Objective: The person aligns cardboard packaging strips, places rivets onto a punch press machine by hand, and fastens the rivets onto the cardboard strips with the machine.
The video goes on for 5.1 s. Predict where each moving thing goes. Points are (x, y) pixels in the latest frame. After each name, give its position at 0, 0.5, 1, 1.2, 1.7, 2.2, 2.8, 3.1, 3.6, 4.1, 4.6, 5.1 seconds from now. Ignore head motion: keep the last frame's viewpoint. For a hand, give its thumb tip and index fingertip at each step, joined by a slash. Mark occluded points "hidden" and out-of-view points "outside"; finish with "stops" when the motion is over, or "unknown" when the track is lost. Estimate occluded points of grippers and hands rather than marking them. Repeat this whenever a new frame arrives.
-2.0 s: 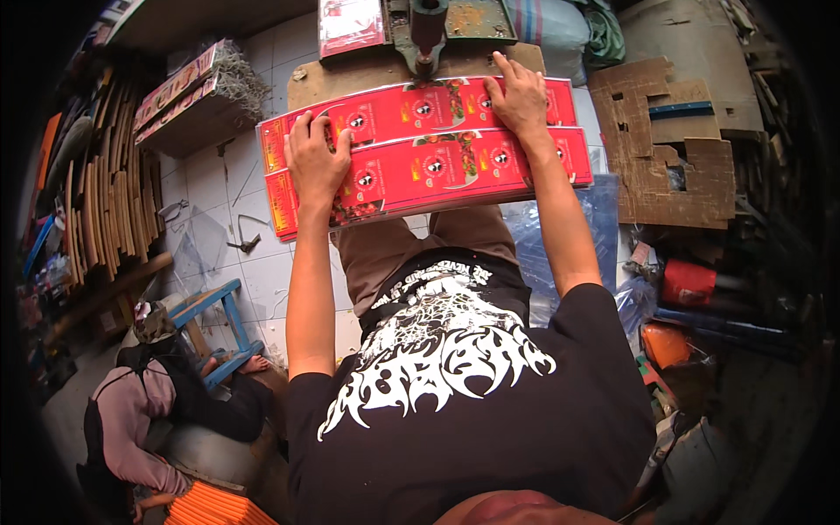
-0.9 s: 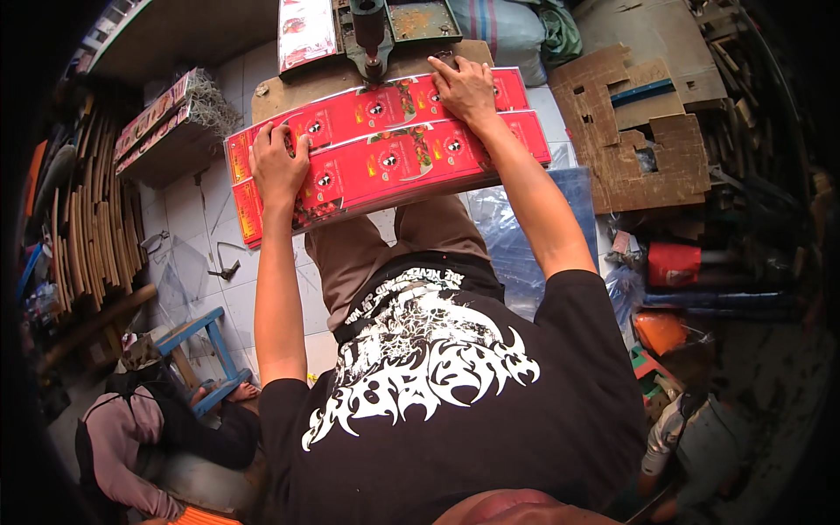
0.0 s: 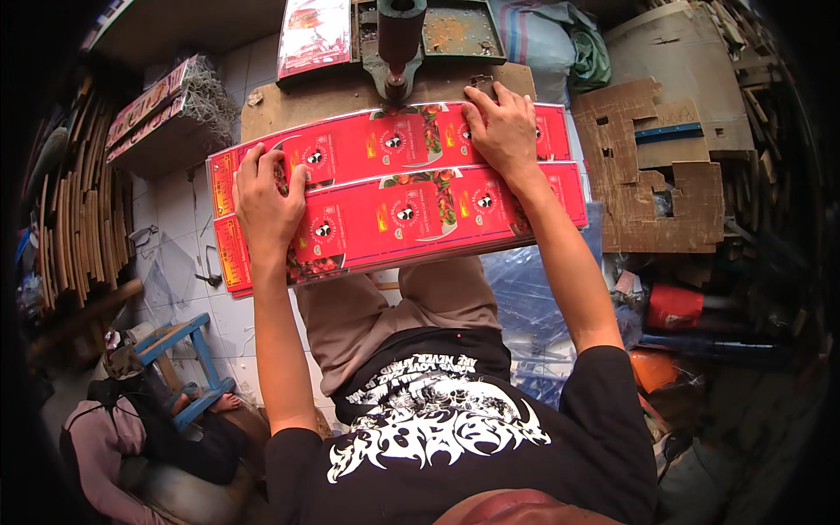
red printed cardboard strip with grey back: (404, 215) (404, 215) (404, 215) (404, 215) (404, 215) (404, 215) (404, 215) (389, 215) (393, 219) (396, 256) (395, 285) (420, 254)
left hand: (297, 167)/(277, 153) (297, 167)/(278, 153) (299, 167)/(279, 151) (298, 166)/(278, 153) (302, 167)/(278, 150) (306, 163)/(279, 144) (207, 223)/(198, 206) (227, 265)/(223, 261) (219, 272)/(215, 261) (199, 298)/(166, 243) (208, 364)/(184, 243) (323, 207)/(311, 146)
right hand: (465, 106)/(470, 88) (470, 164)/(470, 143) (473, 160)/(475, 139) (471, 161)/(472, 135) (475, 160)/(484, 143) (478, 157)/(482, 138) (594, 190)/(616, 181) (586, 191)/(594, 189) (594, 194)/(595, 194) (668, 231)/(655, 191) (628, 264)/(635, 229) (562, 311)/(554, 291)

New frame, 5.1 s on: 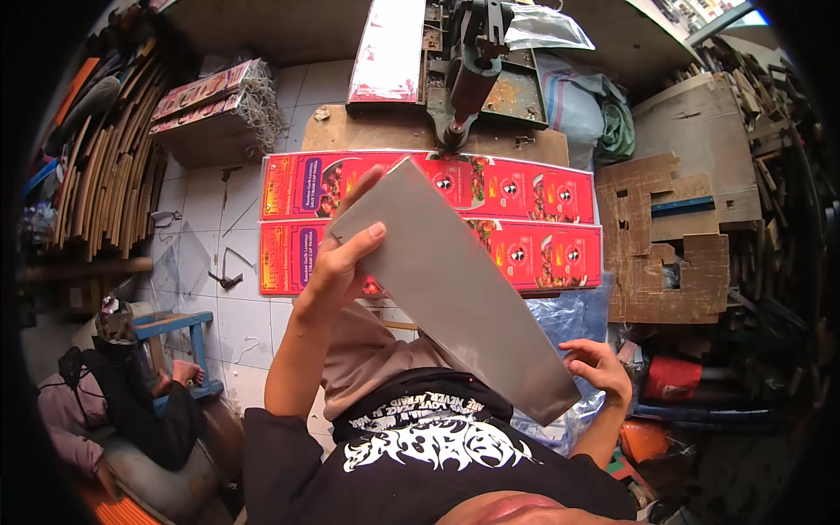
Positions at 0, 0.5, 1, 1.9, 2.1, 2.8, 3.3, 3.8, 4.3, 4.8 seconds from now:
red printed cardboard strip with grey back: (453, 289) (491, 266) (489, 250) (488, 246) (488, 246) (492, 249) (427, 272) (413, 286) stops
left hand: (381, 225)/(375, 169) (444, 177)/(455, 169) (428, 168)/(443, 159) (427, 165)/(443, 159) (428, 166)/(443, 161) (429, 163)/(445, 159) (388, 141)/(410, 165) (380, 142)/(391, 178) stops
right hand: (569, 363)/(564, 344) (534, 323)/(546, 288) (539, 304)/(548, 270) (540, 299)/(549, 266) (539, 301)/(548, 269) (540, 298)/(547, 265) (512, 383)/(488, 367) (498, 100)/(498, 97) (471, 125)/(466, 126) (465, 124)/(465, 118)

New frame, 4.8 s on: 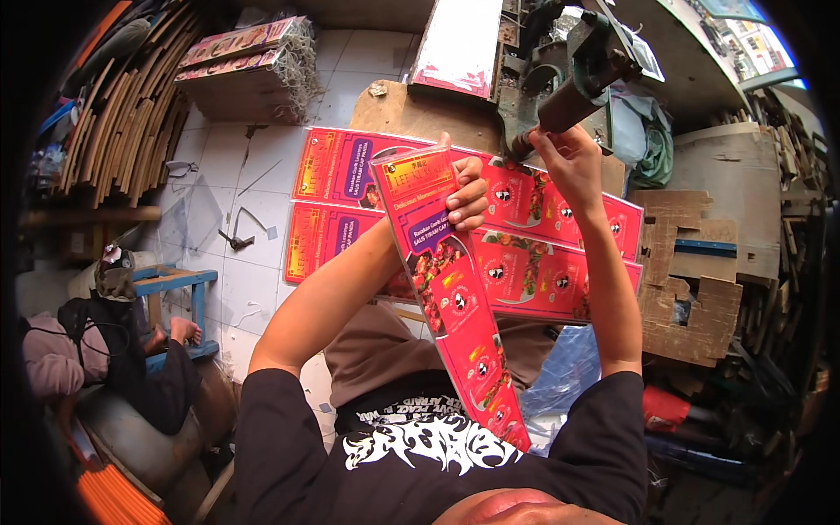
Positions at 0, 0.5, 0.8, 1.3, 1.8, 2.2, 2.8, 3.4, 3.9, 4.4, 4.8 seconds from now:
red printed cardboard strip with grey back: (455, 295) (458, 296) (464, 303) (535, 289) (555, 272) (558, 257) stops
left hand: (446, 137)/(454, 181) (446, 135)/(455, 179) (439, 135)/(471, 171) (479, 142)/(521, 160) (525, 169)/(527, 168) (524, 167)/(524, 157) (530, 168)/(526, 159) (528, 168)/(526, 159) (529, 168)/(527, 160) (527, 167)/(527, 160) (528, 167)/(526, 167)
right hand: (534, 135)/(535, 128) (559, 146)/(557, 140) (438, 231)/(451, 174) (555, 188)/(549, 164) (578, 150)/(566, 150) stops

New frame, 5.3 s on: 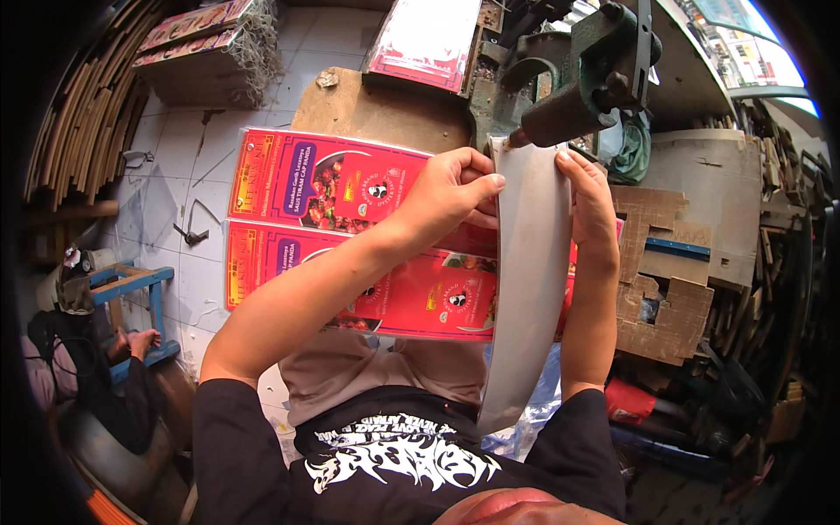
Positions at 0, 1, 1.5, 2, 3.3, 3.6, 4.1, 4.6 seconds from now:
red printed cardboard strip with grey back: (532, 276) (501, 278) (503, 276) (509, 291) (509, 279) stops
left hand: (501, 181)/(497, 180) (467, 163)/(466, 167) (469, 160)/(465, 164) (485, 186)/(482, 189) (472, 161)/(471, 166) (469, 161)/(466, 165) stops
right hand: (561, 154)/(544, 150) (520, 150)/(514, 152) (518, 150)/(519, 140) (531, 160)/(523, 167) (521, 148)/(521, 144) (535, 152)/(532, 140) (535, 156)/(531, 147) (531, 151)/(528, 141)

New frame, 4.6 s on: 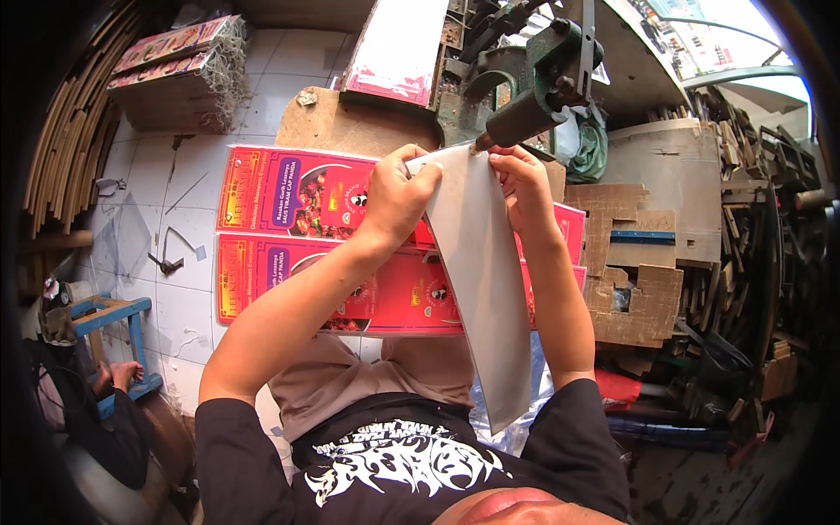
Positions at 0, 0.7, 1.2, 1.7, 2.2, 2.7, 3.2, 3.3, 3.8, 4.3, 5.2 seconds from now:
red printed cardboard strip with grey back: (480, 278) (518, 308) (530, 358) (463, 390) (447, 388) (445, 399) (421, 401) (405, 397) (406, 360) (428, 205) (428, 205)
left hand: (435, 166)/(432, 172) (459, 166)/(458, 164) (482, 368)/(487, 317) (412, 358)/(424, 310) (354, 337)/(360, 309) (360, 362)/(360, 325) (310, 363)/(319, 354) (265, 370)/(274, 361) (197, 359)/(201, 341) (211, 223)/(189, 200) (251, 226)/(211, 198)
right hand: (494, 155)/(490, 146) (523, 296)/(534, 256) (495, 378)/(495, 348) (502, 372)/(508, 335) (486, 378)/(489, 351) (484, 384)/(489, 358) (476, 378)/(478, 361) (515, 368)/(517, 353) (593, 359)/(583, 339) (607, 242)/(611, 228) (569, 245)/(588, 235)

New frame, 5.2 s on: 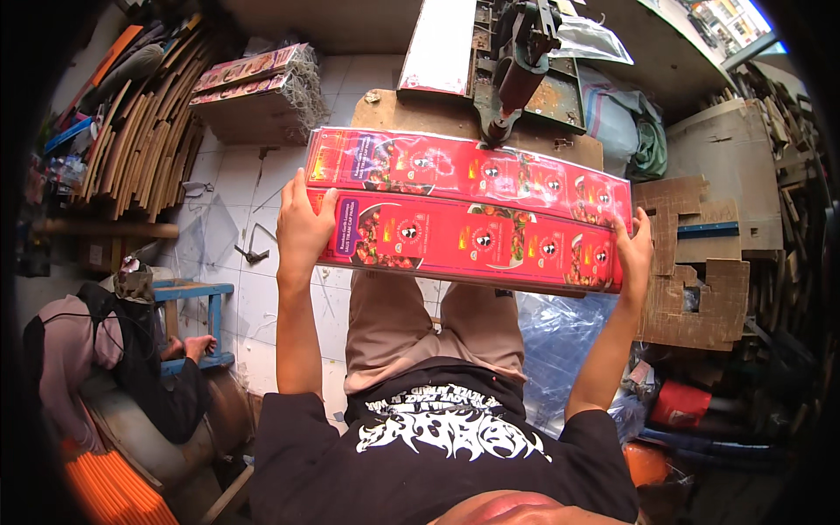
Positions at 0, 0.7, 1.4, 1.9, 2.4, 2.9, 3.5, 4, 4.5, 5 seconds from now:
left hand: (331, 188)/(298, 168) (326, 200)/(295, 189) (325, 190)/(297, 179) (445, 92)/(433, 76) (430, 88)/(431, 80) stops
right hand: (619, 218)/(638, 209) (621, 244)/(627, 236) (625, 228)/(637, 221) (556, 127)/(558, 120) (570, 134)/(571, 127) (551, 126)/(553, 115) (538, 109)/(542, 113) (540, 110)/(544, 113) unknown

